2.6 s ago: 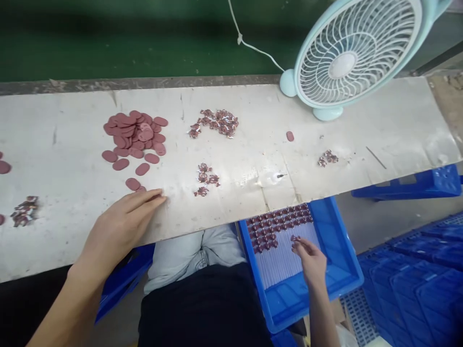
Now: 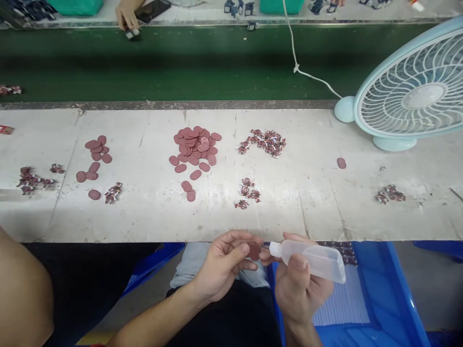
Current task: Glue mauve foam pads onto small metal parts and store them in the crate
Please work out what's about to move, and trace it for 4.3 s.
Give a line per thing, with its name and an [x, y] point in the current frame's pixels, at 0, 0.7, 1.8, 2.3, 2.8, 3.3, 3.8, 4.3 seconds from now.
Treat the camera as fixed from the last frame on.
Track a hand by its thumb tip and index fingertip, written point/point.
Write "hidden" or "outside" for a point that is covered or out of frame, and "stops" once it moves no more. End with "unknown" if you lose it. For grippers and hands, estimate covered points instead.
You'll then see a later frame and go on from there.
translucent glue bottle: [311, 260] [288, 248] [318, 270] [320, 273] [319, 269] [311, 204] stops
mauve oval foam pad: [252, 251] [254, 256] [254, 253] [254, 252] [251, 250] [231, 240] [220, 236] [239, 244]
small metal part: hidden hidden hidden hidden hidden hidden [255, 204] [248, 241]
left hand: [249, 244]/[251, 237] [259, 259]/[259, 266] [253, 256]/[257, 241] [250, 255]/[256, 241] [248, 254]/[254, 240] [231, 243]/[237, 230] [222, 237]/[228, 226] [240, 250]/[240, 237]
right hand: [296, 253]/[289, 238] [285, 248]/[273, 237] [298, 265]/[292, 234] [304, 263]/[293, 244] [306, 264]/[291, 244] [328, 209]/[307, 196] [264, 208]/[257, 199] [251, 252]/[246, 242]

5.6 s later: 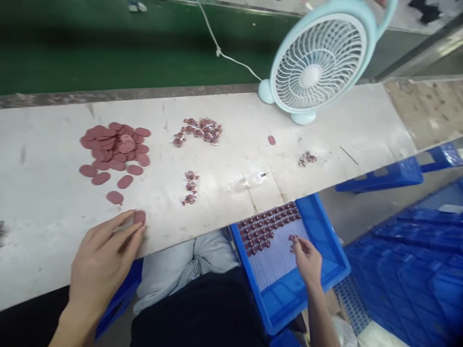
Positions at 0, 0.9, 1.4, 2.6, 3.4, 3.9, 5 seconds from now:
mauve oval foam pad: [293, 240] [271, 264] hidden [270, 266] stops
mauve oval foam pad: [140, 218] [148, 212] hidden [171, 256] [175, 250] [184, 253] [191, 243]
small metal part: [293, 238] [271, 264] hidden [270, 265] stops
small metal part: [189, 200] [189, 200] [189, 200] [187, 201] [196, 246] [196, 245] [200, 236]
left hand: [143, 233]/[144, 225] [152, 218]/[154, 209] [162, 234]/[160, 218] [165, 262]/[173, 244] [167, 258]/[172, 242] [179, 263]/[177, 263] [182, 252]/[185, 251]
right hand: [295, 238]/[295, 238] [274, 258]/[276, 255] [268, 257]/[271, 256] [195, 211]/[180, 202] [190, 254]/[190, 246] [188, 258]/[183, 248] [195, 246]/[193, 234]

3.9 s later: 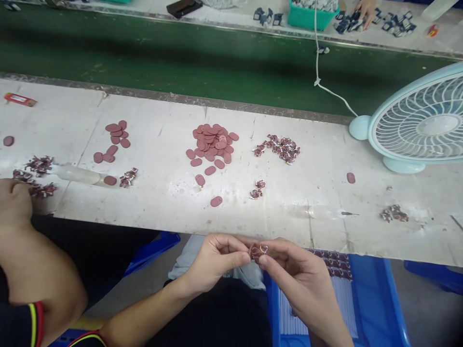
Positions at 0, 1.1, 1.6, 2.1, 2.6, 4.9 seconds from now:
mauve oval foam pad: [255, 252] [262, 246] [350, 293] [317, 285] [316, 279] hidden
mauve oval foam pad: [216, 200] [216, 200] [218, 198] [224, 204] [213, 204] [261, 248]
small metal part: [262, 250] [268, 243] [350, 290] [317, 284] [316, 278] hidden
left hand: [251, 259]/[250, 258] [257, 251]/[260, 251] [224, 203]/[223, 195] [231, 207]/[230, 198] [216, 204]/[213, 197] [257, 243]/[265, 237]
right hand: [263, 259]/[258, 248] [269, 251]/[268, 239] [353, 298]/[356, 294] [316, 283]/[318, 282] [330, 277]/[330, 281] unknown

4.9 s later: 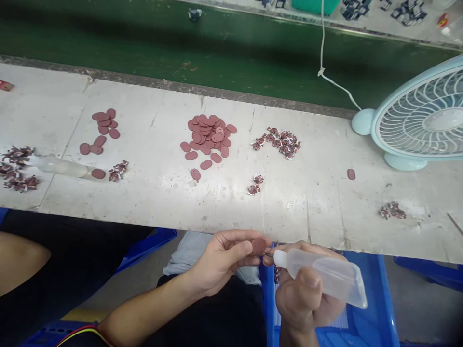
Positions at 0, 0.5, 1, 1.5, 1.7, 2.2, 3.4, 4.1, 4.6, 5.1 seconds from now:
mauve oval foam pad: [258, 247] [244, 236] [230, 229] [233, 225] [238, 231] [247, 240] [253, 238] [330, 293] [304, 286] [310, 283]
mauve oval foam pad: [195, 174] [195, 174] [195, 174] [195, 174] [195, 174] [195, 174] [195, 174] [185, 174] [218, 198] [207, 201]
small metal part: [254, 189] [254, 189] [259, 198] [266, 208] [262, 234] [253, 236] [259, 234] [330, 291] [304, 284] [310, 282]
left hand: [253, 242]/[262, 235] [239, 233]/[246, 227] [226, 227]/[233, 220] [229, 225]/[235, 218] [237, 234]/[240, 222] [245, 246]/[243, 239] [250, 243]/[251, 248] [201, 180]/[198, 172] [226, 204]/[226, 198] [211, 202]/[213, 192]

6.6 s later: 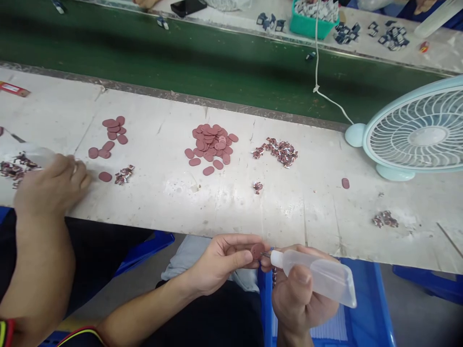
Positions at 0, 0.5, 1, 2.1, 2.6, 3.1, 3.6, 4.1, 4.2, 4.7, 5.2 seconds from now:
mauve oval foam pad: [257, 251] [258, 251] [257, 250] [232, 235] [246, 237] [250, 241] [257, 241] [331, 277] [349, 286] [344, 307] [318, 297]
small metal part: [258, 187] [258, 187] [258, 187] [263, 194] [260, 243] [256, 241] [259, 238] [332, 278] [350, 287] [335, 302] [309, 292]
bunch of mauve foam pads: [212, 144] [212, 144] [212, 144] [212, 144] [212, 144] [212, 144] [212, 144] [212, 144] [213, 146] [214, 158] [215, 168]
left hand: [255, 255]/[262, 240] [254, 255]/[262, 240] [254, 252]/[261, 238] [231, 233]/[238, 222] [244, 246]/[246, 230] [247, 247]/[245, 247] [250, 244]/[250, 248] [221, 181]/[220, 167] [222, 168]/[217, 145] [227, 192]/[229, 168] [230, 204]/[233, 194]

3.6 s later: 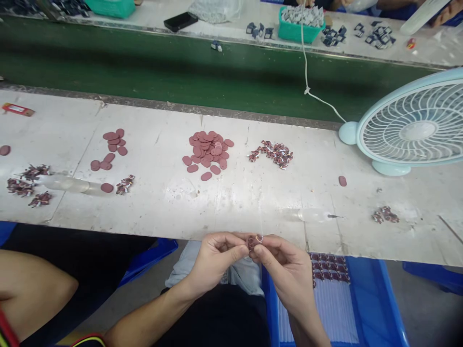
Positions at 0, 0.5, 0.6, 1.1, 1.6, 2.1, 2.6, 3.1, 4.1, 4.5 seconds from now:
mauve oval foam pad: [252, 243] [327, 274] [345, 281] [344, 303] [318, 295] [317, 293] hidden hidden hidden hidden
mauve oval foam pad: hidden hidden hidden hidden [228, 200] [231, 200] hidden hidden [224, 206] [235, 225]
small metal part: [258, 240] [338, 279] [359, 288] [350, 306] [321, 297] [320, 295] hidden hidden hidden hidden
bunch of mauve foam pads: [208, 150] [208, 150] [210, 152] [213, 164] [213, 173] [207, 180] stops
bunch of small metal parts: [273, 153] [273, 153] [273, 153] [273, 153] [273, 153] [273, 153] [273, 153] [268, 152] [270, 193] [278, 203]
left hand: [248, 246]/[249, 250] [218, 186]/[216, 172] [219, 173]/[213, 151] [224, 196]/[226, 172] [228, 208]/[231, 197] [232, 207]/[232, 202] [231, 210]/[233, 204] [227, 206]/[230, 204] [223, 206]/[232, 200] [232, 220]/[239, 214]
right hand: [256, 248]/[255, 241] [337, 280]/[341, 275] [358, 291]/[359, 287] [349, 306]/[346, 305] [315, 296]/[317, 293] [313, 295]/[317, 293] [332, 297]/[332, 295] [272, 164]/[277, 150] [260, 200]/[266, 184] [328, 226]/[303, 217]

